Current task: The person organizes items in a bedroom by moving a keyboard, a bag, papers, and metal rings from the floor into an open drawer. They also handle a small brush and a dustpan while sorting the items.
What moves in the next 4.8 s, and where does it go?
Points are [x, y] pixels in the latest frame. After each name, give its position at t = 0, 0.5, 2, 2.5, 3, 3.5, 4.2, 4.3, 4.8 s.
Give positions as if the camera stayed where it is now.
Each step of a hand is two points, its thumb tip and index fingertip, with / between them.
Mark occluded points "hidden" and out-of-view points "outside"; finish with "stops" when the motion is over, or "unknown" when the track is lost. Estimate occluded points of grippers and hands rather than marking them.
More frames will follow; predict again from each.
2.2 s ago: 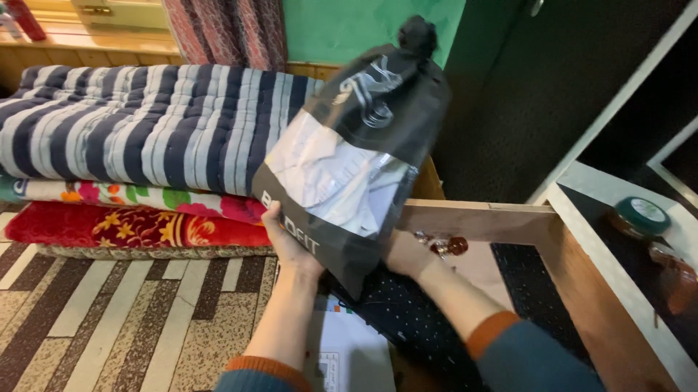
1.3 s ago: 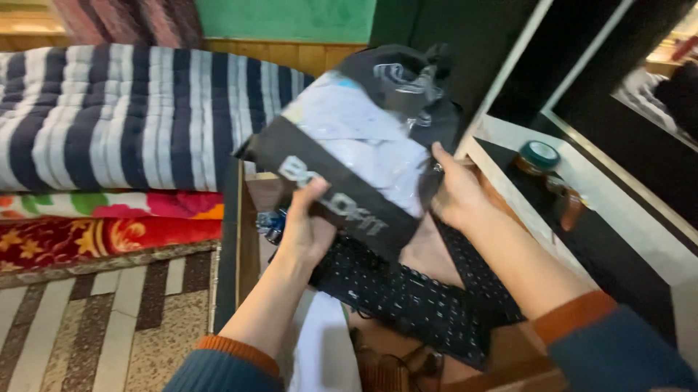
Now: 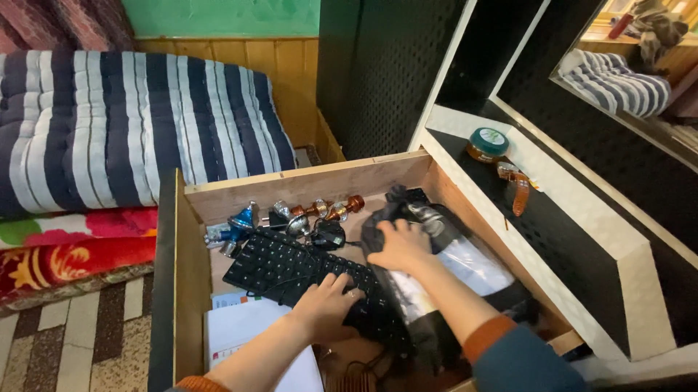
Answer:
black Boldfit drawstring bag: [447, 272] [445, 279] [398, 213] stops
copper curtain rod finial: [349, 205] [349, 205] [398, 185] [399, 184] [410, 179] stops
silver curtain rod finial: [292, 221] [292, 221] [292, 221] [292, 221] [292, 216] [366, 190] [375, 193] [374, 193] [376, 184]
left hand: [353, 335]/[362, 295] [357, 322]/[352, 298] [298, 263]/[292, 248] [299, 265]/[292, 247] [301, 268]/[293, 250] [300, 267]/[291, 247] [299, 265]/[291, 246] [294, 265]/[289, 250] [296, 268]/[289, 254]
right hand: [370, 257]/[378, 227] [385, 283]/[399, 246] [402, 178]/[416, 171] [395, 194]/[414, 173] [293, 234]/[304, 212] [376, 208]/[363, 190] [381, 194]/[393, 179] [381, 191]/[391, 181] [274, 208]/[267, 199]

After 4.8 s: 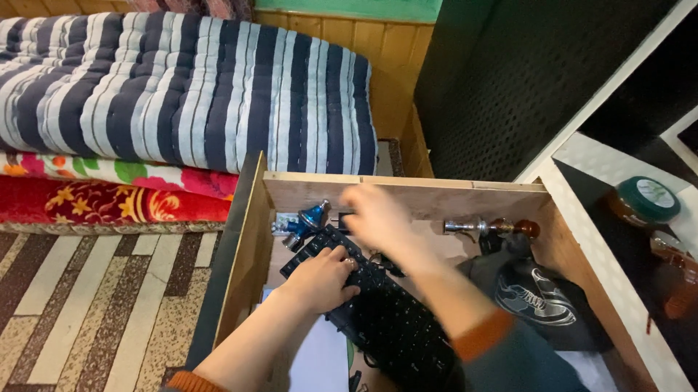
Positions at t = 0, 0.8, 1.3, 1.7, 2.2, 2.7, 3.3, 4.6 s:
silver curtain rod finial: [469, 228] [469, 228] [469, 228] [469, 228] [469, 228] [469, 228] [465, 227] [458, 236]
blue curtain rod finial: [310, 219] [432, 217] [431, 223] [429, 226] stops
right hand: [347, 219]/[341, 206] [428, 232]/[433, 203] [428, 235]/[433, 209] [432, 238]/[431, 211] [430, 240]/[420, 231] [429, 235]/[415, 225] [472, 232]/[466, 225] [467, 230]/[464, 227]

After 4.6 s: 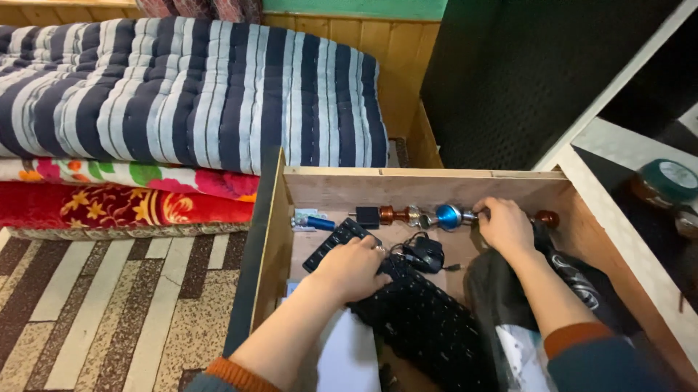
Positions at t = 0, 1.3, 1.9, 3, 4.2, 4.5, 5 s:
silver curtain rod finial: [474, 217] outside hidden hidden hidden hidden hidden
left hand: [385, 277]/[382, 256] outside outside outside outside outside outside
right hand: [482, 212]/[478, 210] outside outside outside outside outside outside

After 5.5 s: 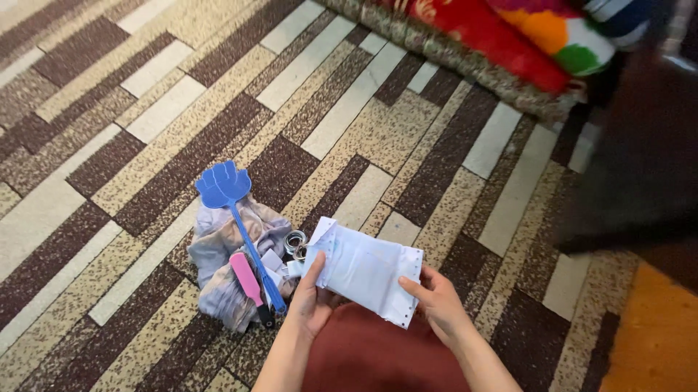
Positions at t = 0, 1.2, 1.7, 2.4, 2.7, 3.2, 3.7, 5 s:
folded white perforated paper: [363, 270] [418, 371] [417, 371] [415, 370] [408, 360] [415, 358] [418, 354] [451, 327]
left hand: [323, 255]/[331, 257] [406, 342]/[394, 322] [406, 352]/[400, 329] outside/[428, 342] [432, 391]/[405, 324] outside/[425, 332] outside/[421, 336] [447, 389]/[430, 386]
right hand: [400, 278]/[403, 264] outside outside/[463, 384] outside/[473, 375] outside/[483, 391] outside outside [466, 361]/[478, 370]

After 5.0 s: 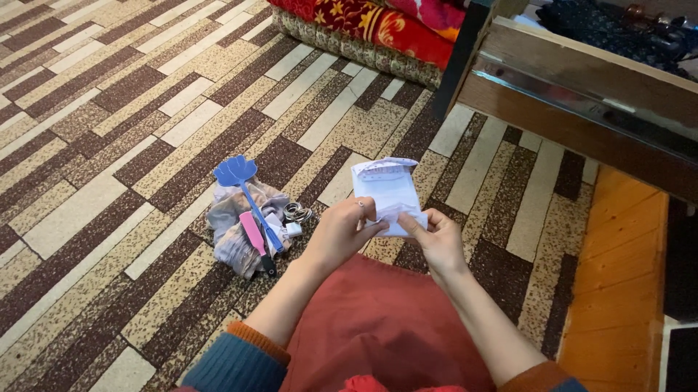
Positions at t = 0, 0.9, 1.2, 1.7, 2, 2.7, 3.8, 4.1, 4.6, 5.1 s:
folded white perforated paper: [387, 196] [389, 213] [391, 212] [388, 143] [372, 25] outside outside [539, 49] [523, 60] [513, 78]
left hand: [383, 229]/[369, 223] [402, 232]/[389, 224] [407, 234]/[393, 225] [396, 169]/[384, 165] [383, 61]/[374, 70] outside outside outside outside outside
right hand: [396, 212]/[408, 224] [403, 219]/[426, 210] [422, 212]/[406, 230] [388, 211]/[386, 119] [393, 71]/outside outside outside/[595, 27] [559, 23]/[537, 46] [541, 52]/[560, 88] [532, 77]/[538, 94]

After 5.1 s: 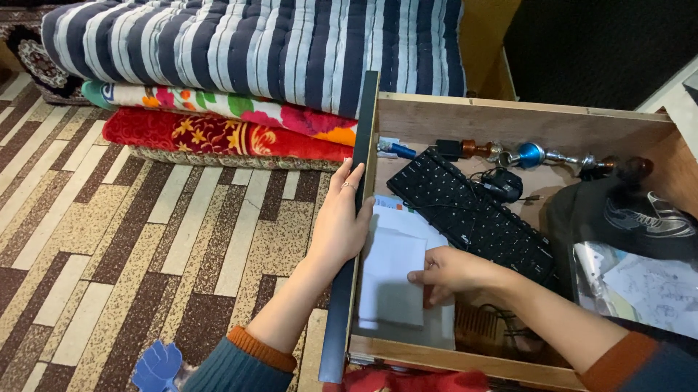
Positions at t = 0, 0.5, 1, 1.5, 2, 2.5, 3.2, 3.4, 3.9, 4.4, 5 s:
left hand: [370, 199]/[360, 165] [369, 201]/[359, 166] [368, 200]/[359, 166] [369, 203]/[359, 168] [367, 203]/[359, 169] [368, 203]/[359, 170] [368, 203]/[359, 170] [369, 204]/[361, 170] [370, 205]/[361, 171] [261, 353]/[261, 324] outside
right hand: [409, 280]/[421, 285] [427, 272]/[428, 277] [417, 283]/[424, 290] [374, 309]/[386, 293] [377, 300]/[381, 291] [387, 284]/[382, 279] [374, 317]/[378, 295] [393, 259]/[395, 250] [434, 232]/[422, 226] [446, 269]/[429, 271] outside

